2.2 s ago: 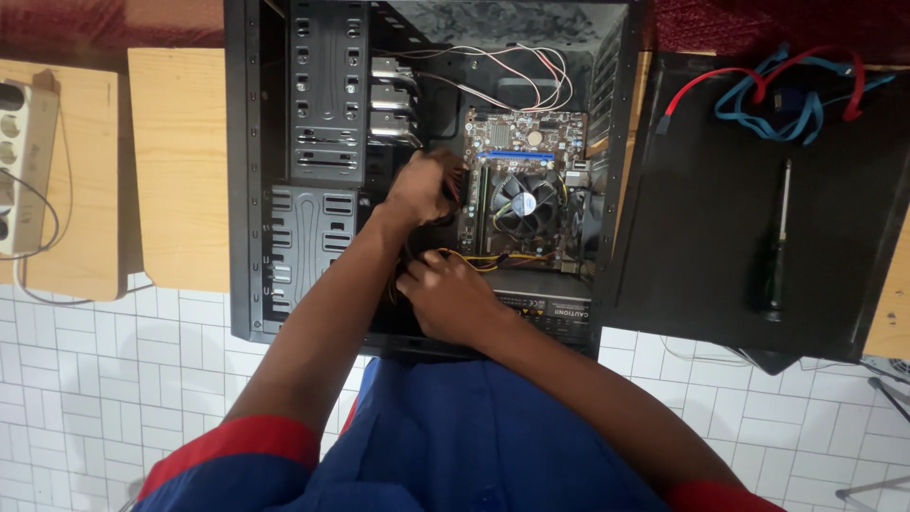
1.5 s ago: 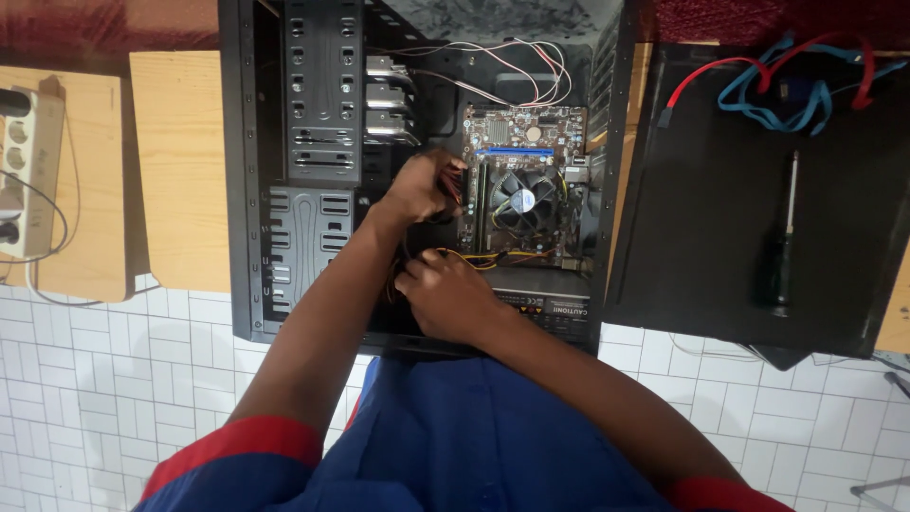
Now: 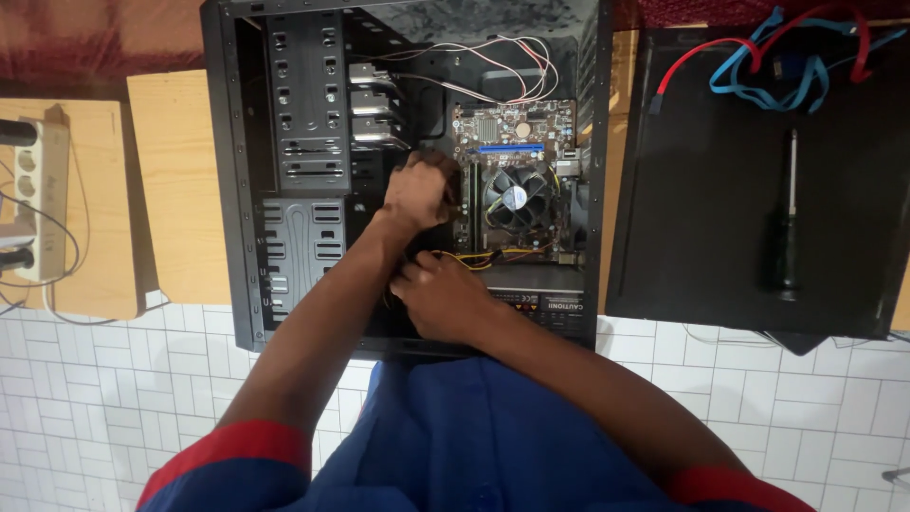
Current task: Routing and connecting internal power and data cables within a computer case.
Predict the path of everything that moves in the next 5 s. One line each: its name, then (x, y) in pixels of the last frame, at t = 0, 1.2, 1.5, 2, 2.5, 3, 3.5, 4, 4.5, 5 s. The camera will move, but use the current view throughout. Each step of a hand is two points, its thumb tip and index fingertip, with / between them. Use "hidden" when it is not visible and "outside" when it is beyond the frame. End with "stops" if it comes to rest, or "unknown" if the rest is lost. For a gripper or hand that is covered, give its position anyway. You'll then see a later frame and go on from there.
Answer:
multicolored 24-pin power cable bundle: (449, 176) (452, 178) (454, 178) (452, 172) (451, 174) (462, 174) (451, 174) (440, 174) (426, 174) (427, 175)
left hand: (454, 206)/(454, 170) (456, 210)/(455, 169) (457, 205)/(456, 169) (452, 209)/(452, 165) (446, 193)/(447, 191) (466, 155)/(463, 145) (454, 166)/(454, 171) (448, 189)/(446, 186) (307, 245)/(319, 226) (388, 271)/(373, 222)
right hand: (405, 302)/(406, 292) (405, 300)/(402, 286) (404, 298)/(400, 287) (404, 299)/(406, 290) (403, 301)/(412, 293) (455, 312)/(476, 284) (453, 298)/(477, 268) (453, 301)/(475, 269) (430, 239)/(407, 234) (438, 244)/(405, 222)

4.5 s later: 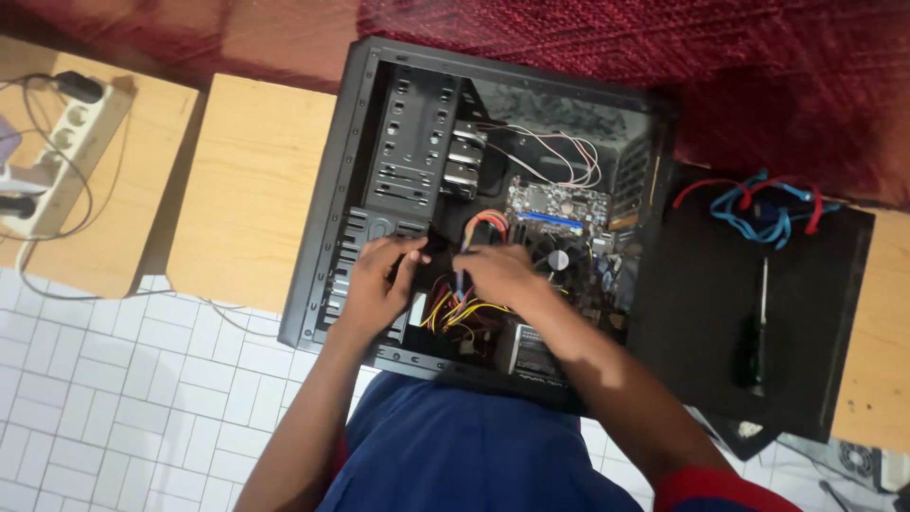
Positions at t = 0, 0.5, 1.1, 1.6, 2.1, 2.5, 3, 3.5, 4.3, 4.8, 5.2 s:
power cable with black Molex plug: hidden hidden hidden hidden (457, 245) (459, 277) (467, 239) (485, 268) (479, 236) (420, 231) (481, 224)
thin red, orange and black power lead: hidden hidden hidden hidden (493, 199) (502, 195) (545, 178) (505, 195) (526, 207) (542, 217) (542, 217)
left hand: (414, 254)/(429, 240) (455, 298)/(455, 251) (451, 294)/(453, 274) (449, 273)/(452, 247) (463, 258)/(469, 231) (466, 284)/(493, 284) (468, 240)/(475, 225) (482, 291)/(474, 271) (490, 258)/(504, 252) (415, 227)/(409, 206) (492, 240)/(492, 219)
right hand: (476, 282)/(456, 273) (486, 287)/(459, 261) (469, 252)/(456, 256) (476, 261)/(468, 252) (498, 254)/(468, 220) (471, 227)/(471, 205) (500, 189)/(495, 174) (510, 198)/(511, 193) (517, 224)/(509, 200) (472, 291)/(453, 270) (452, 299)/(448, 298)

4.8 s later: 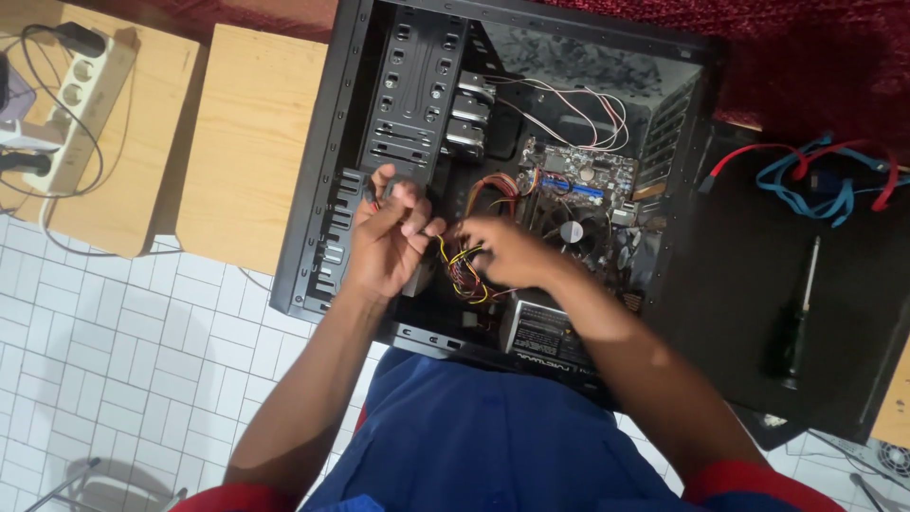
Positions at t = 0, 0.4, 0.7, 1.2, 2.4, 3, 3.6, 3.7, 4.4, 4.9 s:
power cable with black Molex plug: (407, 196) (473, 190) (464, 150) (452, 152) (432, 195) (419, 194) (421, 198) (423, 198) (468, 206) (489, 270)
white Molex pass-through connector cable: hidden hidden hidden hidden hidden (629, 104) (684, 179) (681, 188) (563, 174) (537, 255)
left hand: (401, 192)/(395, 167) (484, 207)/(485, 184) (488, 181)/(476, 156) (469, 176)/(448, 141) (448, 205)/(446, 174) (435, 207)/(433, 174) (437, 210)/(431, 176) (437, 210)/(431, 176) (449, 228)/(454, 186) (504, 285)/(497, 251)
right hand: (469, 263)/(450, 239) (448, 270)/(446, 269) (446, 270)/(431, 241) (454, 263)/(428, 225) (554, 296)/(537, 291) (609, 165)/(578, 178) (663, 174)/(643, 130) (659, 185)/(635, 141) (576, 188)/(556, 167) (535, 257)/(541, 260)

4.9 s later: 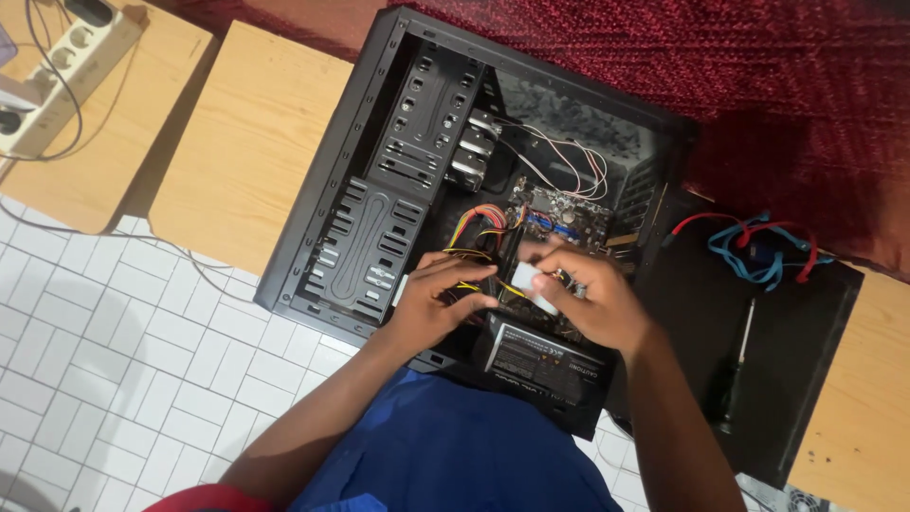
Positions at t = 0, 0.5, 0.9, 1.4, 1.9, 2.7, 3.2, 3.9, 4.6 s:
power cable with black Molex plug: (485, 287) (492, 298) (492, 302) (486, 301) (489, 311) (468, 295) (472, 289) (477, 280) (481, 290)
white Molex pass-through connector cable: (530, 279) (517, 298) (515, 302) (513, 301) (508, 314) (498, 307) (498, 299) (527, 272) (504, 291)
left hand: (497, 303)/(495, 271) (501, 308)/(502, 284) (498, 310)/(501, 290) (496, 310)/(497, 289) (488, 317)/(480, 310) (469, 290)/(454, 309) (475, 290)/(468, 297) (476, 286)/(483, 271) (480, 289)/(478, 287)
right hand: (529, 280)/(532, 284) (521, 303)/(519, 304) (520, 306)/(514, 313) (520, 303)/(508, 302) (513, 318)/(515, 329) (495, 307)/(505, 321) (498, 297)/(507, 312) (525, 286)/(525, 253) (503, 299)/(491, 278)

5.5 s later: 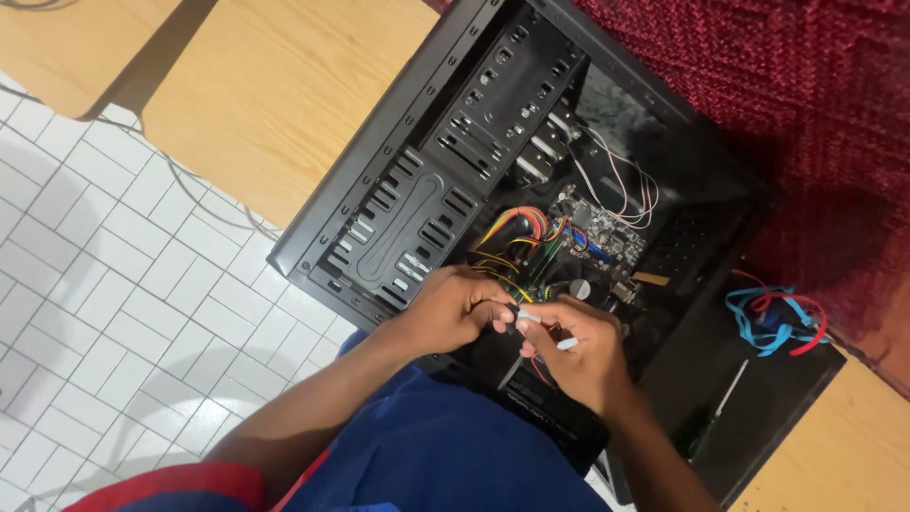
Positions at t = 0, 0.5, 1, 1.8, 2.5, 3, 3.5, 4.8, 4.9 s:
power cable with black Molex plug: (512, 309) (520, 308) (526, 318) (524, 319) (516, 314) (512, 315) (519, 335) (515, 319) (515, 317)
white Molex pass-through connector cable: (533, 319) (564, 311) (551, 321) (547, 322) (537, 322) (531, 324) (534, 338) (530, 326) (530, 326)
left hand: (520, 313)/(514, 318) (524, 314)/(521, 307) (528, 322)/(529, 310) (528, 323)/(528, 308) (520, 311)/(510, 308) (519, 312)/(512, 312) (512, 333)/(502, 327) (513, 309)/(499, 317) (512, 310)/(496, 316)
right hand: (521, 326)/(516, 314) (570, 312)/(563, 302) (560, 331)/(576, 289) (547, 329)/(553, 305) (537, 322)/(537, 306) (528, 321)/(529, 307) (542, 341)/(538, 360) (530, 326)/(532, 351) (530, 327)/(532, 350)

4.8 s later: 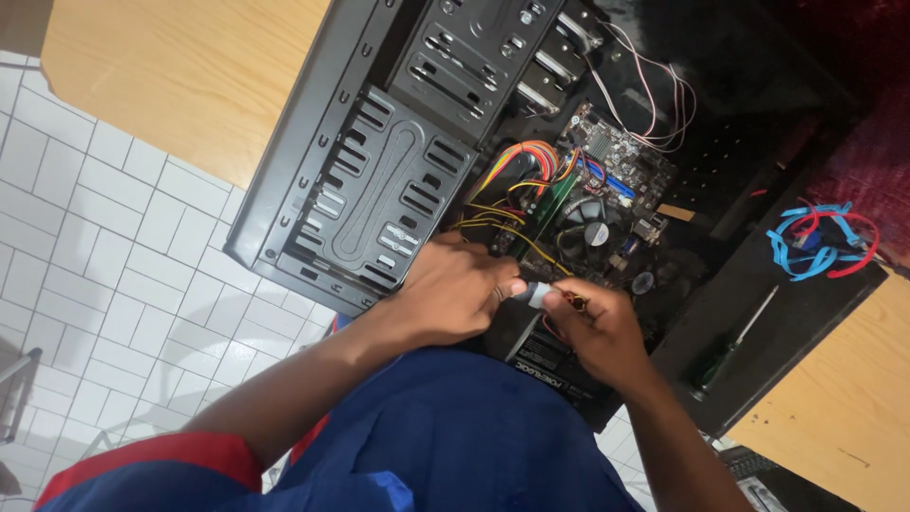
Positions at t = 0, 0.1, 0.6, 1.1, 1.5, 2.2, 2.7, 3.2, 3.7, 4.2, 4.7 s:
power cable with black Molex plug: (523, 292) (523, 289) (526, 290) (522, 285) (519, 281) (523, 290) (521, 286) (518, 278) (518, 274) (569, 264) (549, 260)
white Molex pass-through connector cable: (542, 294) (542, 294) (542, 295) (539, 290) (534, 289) (538, 298) (537, 294) (529, 289) (523, 280) (574, 257) (574, 261)
left hand: (520, 282)/(505, 287) (520, 284)/(501, 286) (523, 286)/(500, 288) (522, 279)/(497, 286) (518, 278)/(495, 286) (519, 283)/(502, 289) (520, 278)/(501, 285) (516, 270)/(495, 283) (521, 265)/(502, 282) (564, 251)/(542, 268) (547, 269)/(558, 249)
right hand: (541, 294)/(544, 322) (542, 294)/(544, 321) (543, 295)/(548, 322) (539, 287)/(542, 320) (530, 286)/(537, 319) (550, 304)/(542, 324) (539, 293)/(546, 330) (528, 290)/(545, 322) (523, 277)/(529, 311) (589, 254)/(577, 274) (619, 291)/(617, 215)

